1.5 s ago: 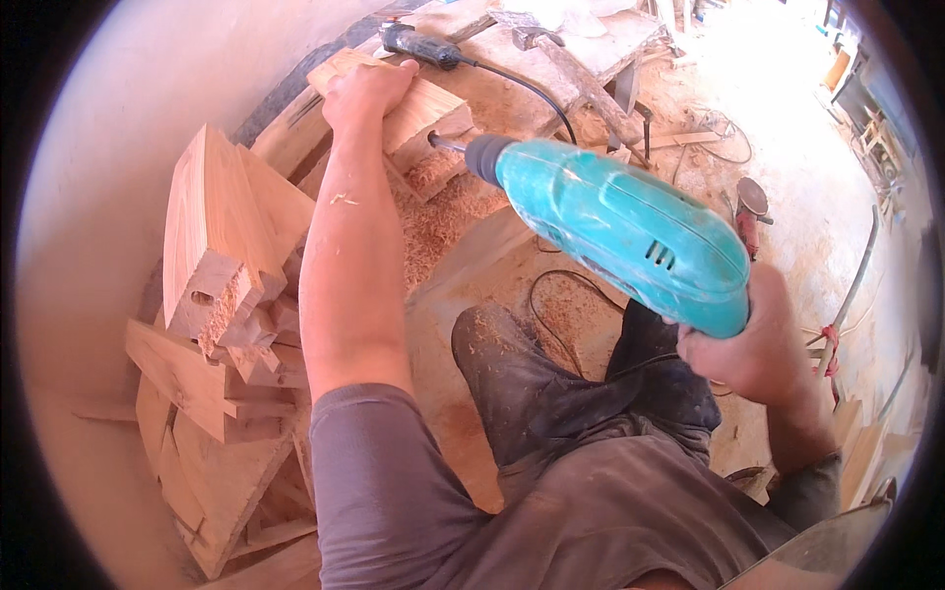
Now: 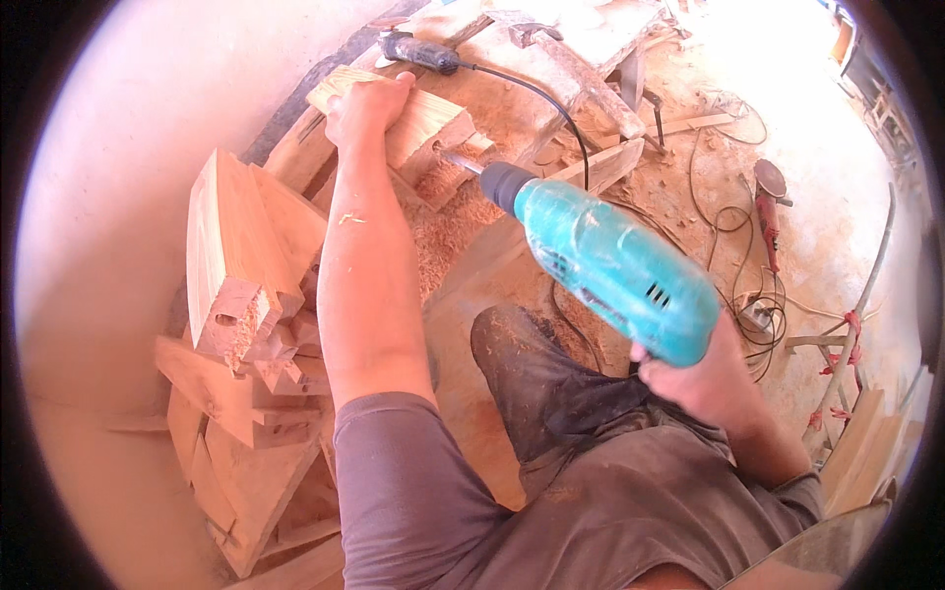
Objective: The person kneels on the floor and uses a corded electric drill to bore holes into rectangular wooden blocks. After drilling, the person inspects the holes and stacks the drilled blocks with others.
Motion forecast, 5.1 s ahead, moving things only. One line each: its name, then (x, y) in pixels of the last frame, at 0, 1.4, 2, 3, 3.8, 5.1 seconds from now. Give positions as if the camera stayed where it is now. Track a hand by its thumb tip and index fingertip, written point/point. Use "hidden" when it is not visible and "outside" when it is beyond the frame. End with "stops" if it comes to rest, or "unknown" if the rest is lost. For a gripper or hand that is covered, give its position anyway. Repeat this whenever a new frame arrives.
teal corded electric drill: (613, 265) (623, 331) (743, 270) (760, 306) (709, 210) (476, 41)
curved wooden block with tenon: (416, 121) (416, 124) (397, 109) (397, 127) (390, 107) (412, 126)
left hand: (409, 79)/(370, 93) (408, 80)/(373, 83) (405, 121)/(384, 114) (607, 374)/(601, 352) (430, 134)/(339, 116) (543, 375)/(532, 356)
right hand: (645, 362)/(643, 336) (647, 413)/(635, 387) (720, 375)/(714, 320) (743, 402)/(733, 345) (704, 310)/(689, 246) (505, 58)/(510, 50)

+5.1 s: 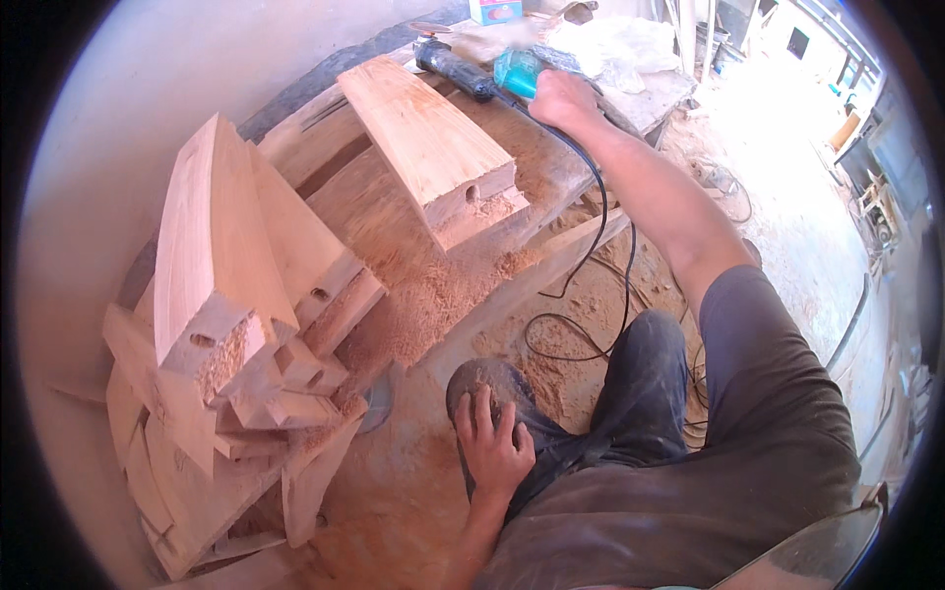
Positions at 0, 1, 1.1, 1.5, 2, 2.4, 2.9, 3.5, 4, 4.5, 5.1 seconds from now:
teal corded electric drill: (520, 74) (535, 87) stops
curved wooden block with tenon: (428, 145) (402, 176) (400, 178) (416, 154) (406, 140) stops
wooden block with notched tenons: (219, 251) (219, 251) (219, 251) (219, 251) (219, 251) (220, 235) (233, 231) (167, 160) (206, 180) (233, 225) (233, 234)
left hand: (517, 426)/(509, 406) (422, 204)/(347, 191) (427, 206)/(347, 189) (448, 238)/(376, 230) (514, 337)/(474, 291) (202, 335)/(211, 344) (215, 238)/(237, 262) (146, 139)/(184, 134) (156, 138)/(193, 149) (237, 197)/(191, 231) (260, 222)/(211, 215)
right hand: (542, 100)/(548, 92) (536, 253)/(524, 224) (536, 259)/(524, 229) (549, 251)/(524, 229) (561, 211)/(560, 213) (432, 318)/(445, 316) (265, 318)/(311, 310) (147, 64)/(180, 112) (37, 278)/(64, 185) (447, 441)/(456, 401) (681, 449)/(675, 411)

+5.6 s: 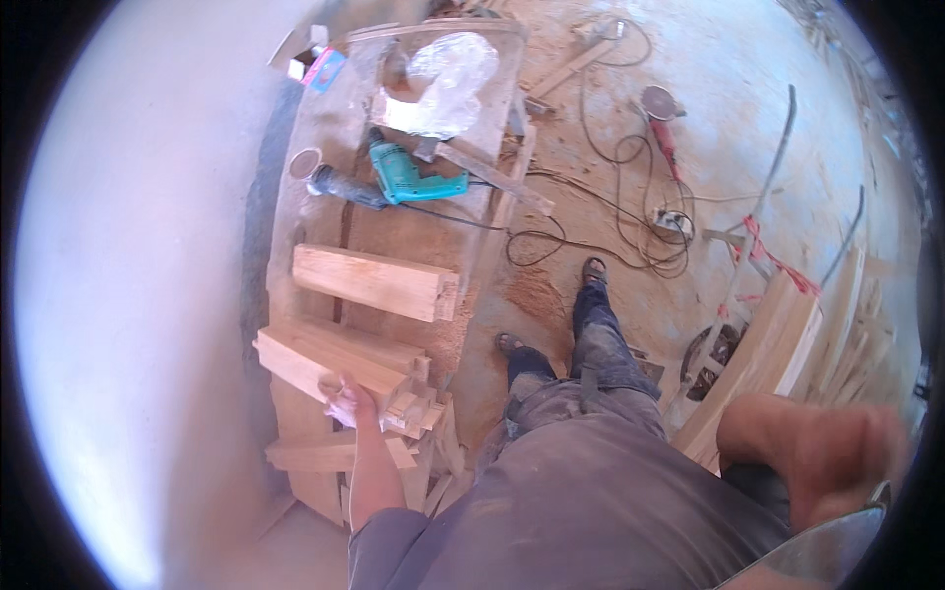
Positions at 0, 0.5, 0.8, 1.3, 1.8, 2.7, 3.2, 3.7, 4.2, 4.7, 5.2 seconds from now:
wooden block with notched tenons: (337, 376) (337, 376) (337, 371) (335, 373) (368, 405) (374, 408) (332, 419) (351, 379) (348, 380) (378, 412) (355, 481)
left hand: (343, 371)/(315, 385) (349, 365)/(320, 383) (353, 359)/(321, 376) (360, 364)/(325, 376) (377, 425)/(365, 408) (347, 415)/(348, 402) (310, 435)/(308, 411) (334, 392)/(336, 388) (351, 386)/(355, 380) (344, 412)/(347, 423) (324, 490)/(320, 489)
right hand: (790, 519)/(799, 525) outside (556, 462)/(553, 458) (543, 407)/(543, 395) (451, 405)/(450, 397) (441, 421)/(431, 371) (418, 430)/(374, 383) (434, 374)/(402, 329) (413, 374)/(416, 342) (464, 437)/(451, 391) (465, 414)/(468, 391)

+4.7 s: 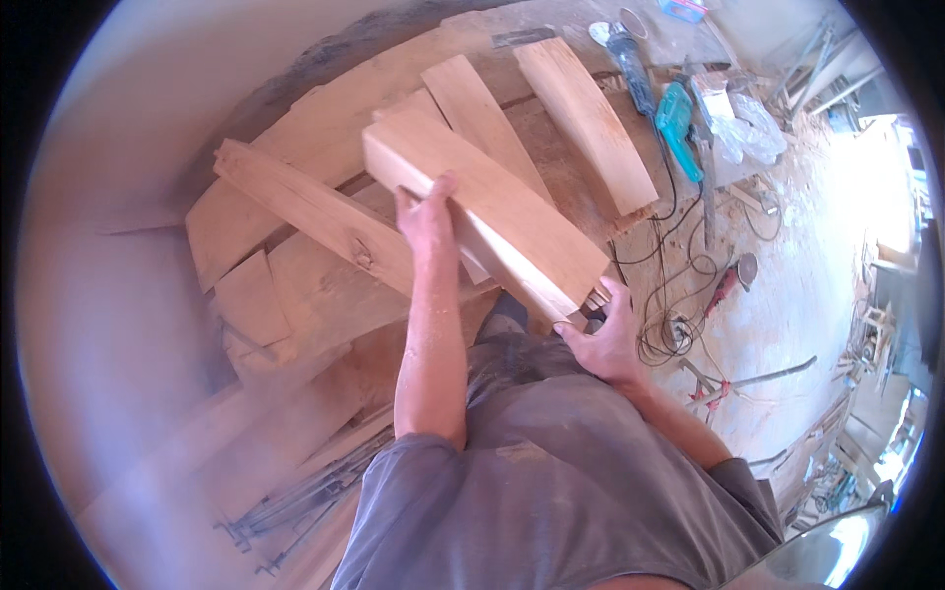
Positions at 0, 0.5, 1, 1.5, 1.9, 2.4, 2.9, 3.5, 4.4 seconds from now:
wooden block with notched tenons: (487, 218) (337, 256) (344, 249) (340, 233) stops
curved wooden block with tenon: (484, 125) (484, 125) (484, 125) (484, 125) (515, 124) (580, 148) (602, 229) (608, 111) (681, 253)
left hand: (452, 179)/(400, 192) (293, 232)/(271, 226) (337, 201)/(290, 200) (465, 184)/(423, 160) (496, 151)/(475, 147) (525, 137)/(537, 133) (549, 179)/(553, 180) (608, 189)/(512, 121) (636, 279)/(641, 257)
right hand: (561, 325)/(600, 279) (532, 303)/(538, 286) (500, 294)/(500, 273) (552, 252)/(544, 243) (567, 207)/(571, 209) (609, 211)/(612, 217) (647, 332)/(642, 318) (640, 257)/(650, 227) (770, 284)/(748, 244)

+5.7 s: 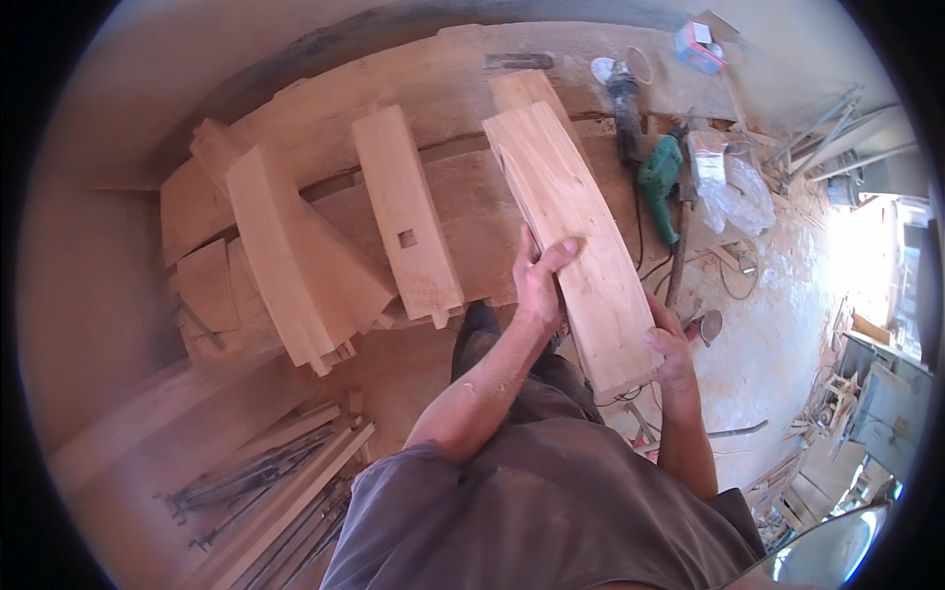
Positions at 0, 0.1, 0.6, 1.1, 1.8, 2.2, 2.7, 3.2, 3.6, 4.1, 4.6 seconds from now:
curved wooden block with tenon: (526, 88) (526, 88) (526, 88) (526, 88) (526, 88) (526, 88) (526, 88) (526, 88) (574, 176) (588, 194) (596, 236)
curved wooden block with tenon: (576, 251) (574, 243) (552, 164) (478, 166) stops
wooden block with square mortise: (406, 214) (406, 214) (406, 214) (406, 214) (416, 222) (404, 208) (387, 196) (394, 204) (394, 204) (399, 198) (429, 187)
left hand: (571, 248)/(549, 218) (571, 241)/(546, 214) (509, 106)/(482, 111) (433, 190)/(379, 175) (379, 174)/(381, 169) (357, 154)/(371, 147) (350, 162)/(373, 147) (383, 198)/(373, 184) (383, 213)/(370, 200) (399, 217)/(360, 207) (562, 208)/(531, 174)
right hand: (651, 339)/(628, 287) (652, 332)/(625, 281) (598, 196)/(592, 163) (527, 287)/(524, 253) (485, 320)/(479, 286) (486, 304)/(479, 261) (468, 297)/(460, 287) (600, 280)/(604, 276) (599, 256)/(606, 260) (606, 277)/(603, 272) (601, 343)/(597, 325)

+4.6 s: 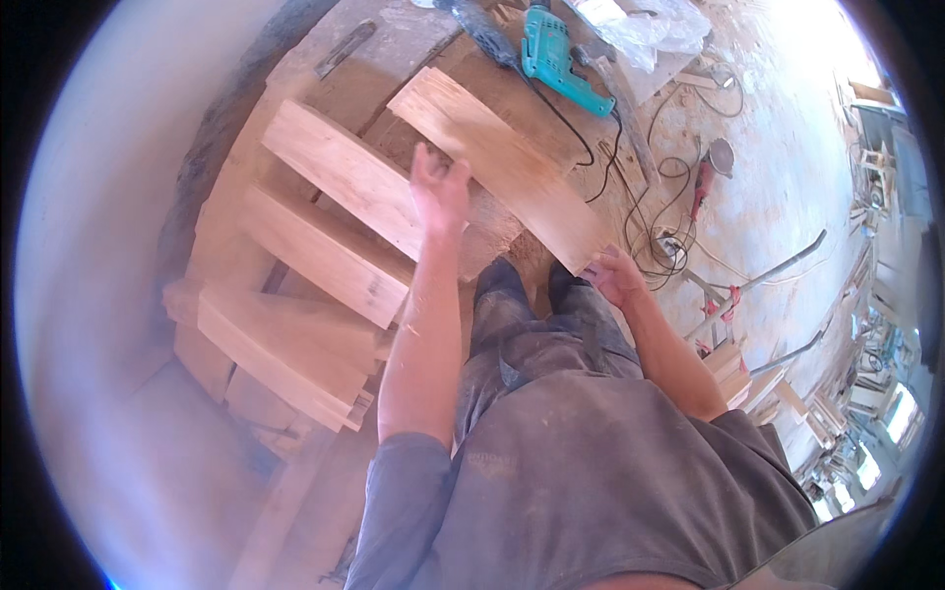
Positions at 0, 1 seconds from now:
curved wooden block with tenon: (505, 170) (530, 182)
left hand: (462, 160)/(418, 146) (366, 120)/(393, 100)
right hand: (598, 255)/(587, 237) (640, 280)/(638, 266)

